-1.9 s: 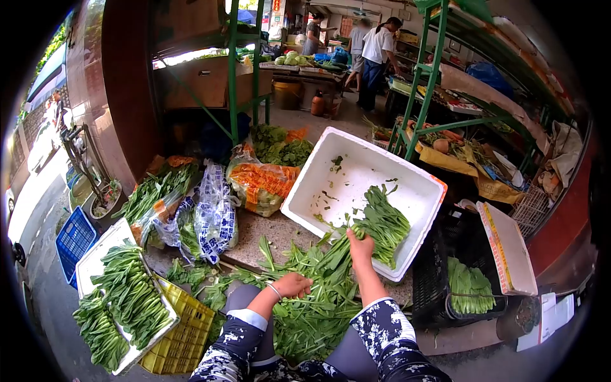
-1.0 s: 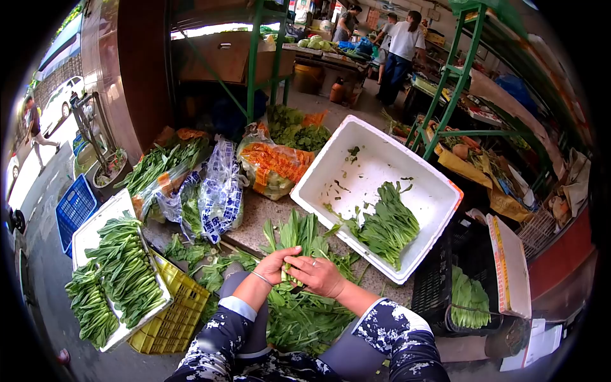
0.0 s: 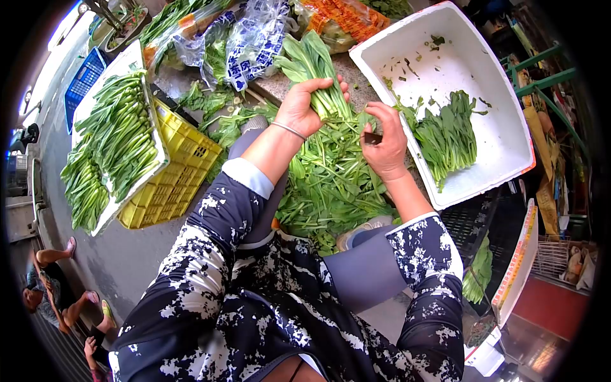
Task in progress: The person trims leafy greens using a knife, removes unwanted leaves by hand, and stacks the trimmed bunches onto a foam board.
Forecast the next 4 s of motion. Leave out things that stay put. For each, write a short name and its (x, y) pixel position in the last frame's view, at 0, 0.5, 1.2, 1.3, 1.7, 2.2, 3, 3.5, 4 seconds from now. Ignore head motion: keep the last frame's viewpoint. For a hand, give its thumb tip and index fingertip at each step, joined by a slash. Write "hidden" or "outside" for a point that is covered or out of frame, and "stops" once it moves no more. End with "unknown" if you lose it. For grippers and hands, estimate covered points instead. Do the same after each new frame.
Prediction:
small knife with red handle: (372, 138) (375, 127) (359, 126) (361, 123) (367, 139) hidden hidden (361, 146) (365, 151)
bunch of leafy greens: (317, 76) (309, 75) (287, 73) (241, 66) (72, 178) (75, 168) (58, 181) hidden hidden
left hand: (330, 80)/(338, 78) (339, 95)/(339, 88) (313, 87)/(313, 82) (265, 78)/(266, 73) (72, 166)/(77, 161) (67, 163)/(75, 171) (66, 155)/(64, 153) unknown
right hand: (366, 126)/(367, 111) (349, 117)/(352, 114) (328, 120)/(335, 108) (339, 116)/(337, 109) (350, 141)/(353, 135) (371, 158)/(374, 156) (353, 146)/(355, 140) stops

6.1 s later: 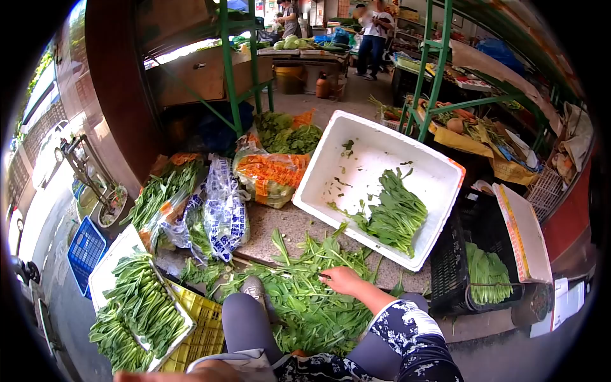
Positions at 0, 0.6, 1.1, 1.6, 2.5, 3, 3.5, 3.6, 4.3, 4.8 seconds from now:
small knife with red handle: (325, 276) (378, 285) hidden hidden (435, 210) (431, 200) (368, 236) (351, 244) (309, 232) (299, 236)
bunch of leafy greens: hidden hidden (407, 198) (405, 199) (427, 201) (417, 190) (334, 225) (331, 223) (290, 229) (280, 230)
left hand: outside (317, 278)/(321, 264) (351, 250)/(350, 240) (338, 237)/(348, 233) (345, 247)/(346, 246) (347, 245)/(348, 245) (318, 217)/(339, 217) (314, 217)/(334, 217) (289, 217)/(296, 217) (280, 218)/(288, 219)
right hand: (321, 278)/(323, 277) (376, 290)/(377, 286) (418, 214)/(425, 200) (417, 214)/(421, 209) (425, 217)/(426, 219) (421, 207)/(423, 207) (343, 243)/(348, 227) (340, 243)/(342, 230) (310, 238)/(311, 222) (301, 242)/(299, 227)

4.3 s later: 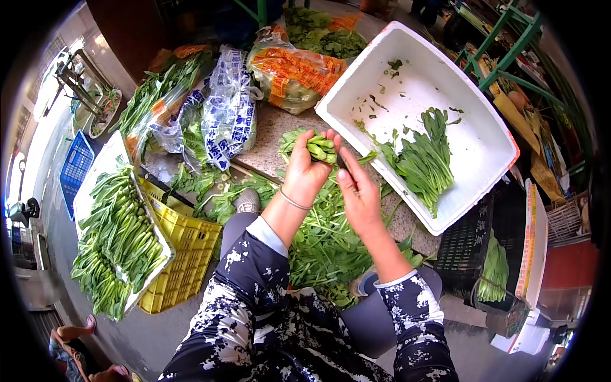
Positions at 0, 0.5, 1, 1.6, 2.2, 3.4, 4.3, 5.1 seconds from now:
small knife with red handle: (341, 162) (324, 164) (381, 134) (350, 166) (320, 196) hidden hidden hidden
bunch of leafy greens: (309, 147) (297, 146) (308, 155) (249, 173) (112, 301) stops
left hand: (312, 131)/(321, 133) (300, 131)/(310, 134) (322, 150)/(327, 151) (261, 173)/(279, 175) (119, 280)/(126, 283) (108, 304)/(110, 301) (120, 307)/(122, 313) (121, 306)/(119, 309)
right hand: (341, 172)/(346, 148) (325, 173)/(327, 151) (374, 137)/(377, 129) (283, 192)/(291, 173) (306, 210)/(304, 195) (367, 194)/(368, 187) stops

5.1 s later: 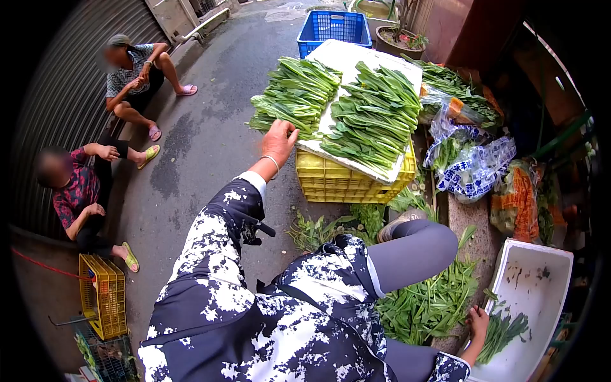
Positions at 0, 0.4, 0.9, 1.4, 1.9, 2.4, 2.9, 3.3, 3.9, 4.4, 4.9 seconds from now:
single green leaf: hidden hidden (290, 106) (290, 101) (292, 100) (284, 138) (338, 143) (415, 155) hidden hidden hidden
bunch of leafy greens: hidden hidden hidden hidden hidden hidden hidden hidden (508, 341) (507, 339) (515, 356)
left hand: (298, 133)/(291, 130) (311, 124)/(297, 127) (309, 126)/(301, 130) (310, 130)/(300, 126) (311, 134)/(302, 131) (310, 132)/(307, 127) (307, 129)/(304, 129) (433, 197)/(426, 192) (495, 281)/(492, 282) (499, 287)/(496, 287) (497, 287)/(495, 288)
right hand: (472, 310)/(474, 306) (472, 310)/(474, 306) (472, 310)/(474, 306) (471, 310)/(473, 306) (472, 309)/(473, 305) (471, 310)/(473, 306) (470, 310)/(473, 307) (462, 317)/(466, 313) (483, 360)/(487, 359) (483, 351)/(486, 357) (498, 358)/(496, 362)

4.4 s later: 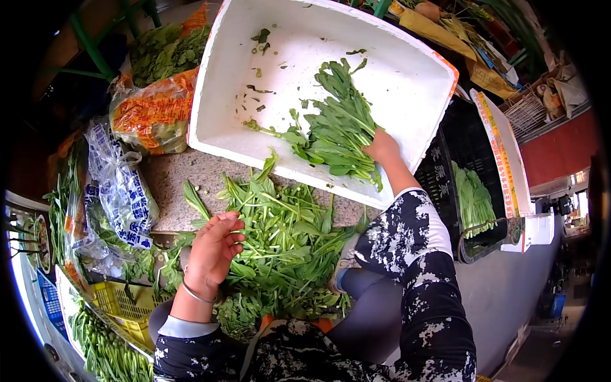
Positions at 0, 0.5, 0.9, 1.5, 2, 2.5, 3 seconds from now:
small knife with red handle: (371, 186) (355, 234) (331, 293) (307, 225) (246, 254) (250, 221) (235, 233)
bunch of leafy greens: (353, 107) (389, 100) (255, 224) (217, 232) (204, 231) (198, 232) (184, 234)
left hand: (231, 218)/(234, 217) (230, 225)/(235, 223) (268, 245)/(303, 222) (210, 216)/(231, 207) (203, 214)/(220, 209) (179, 220)/(198, 207) (167, 225)/(183, 211)
right hand: (364, 149)/(376, 138) (384, 133)/(389, 133) (308, 252)/(302, 250) (286, 237)/(283, 231) (238, 264)/(234, 225) (248, 235)/(246, 202) (230, 248)/(221, 221)

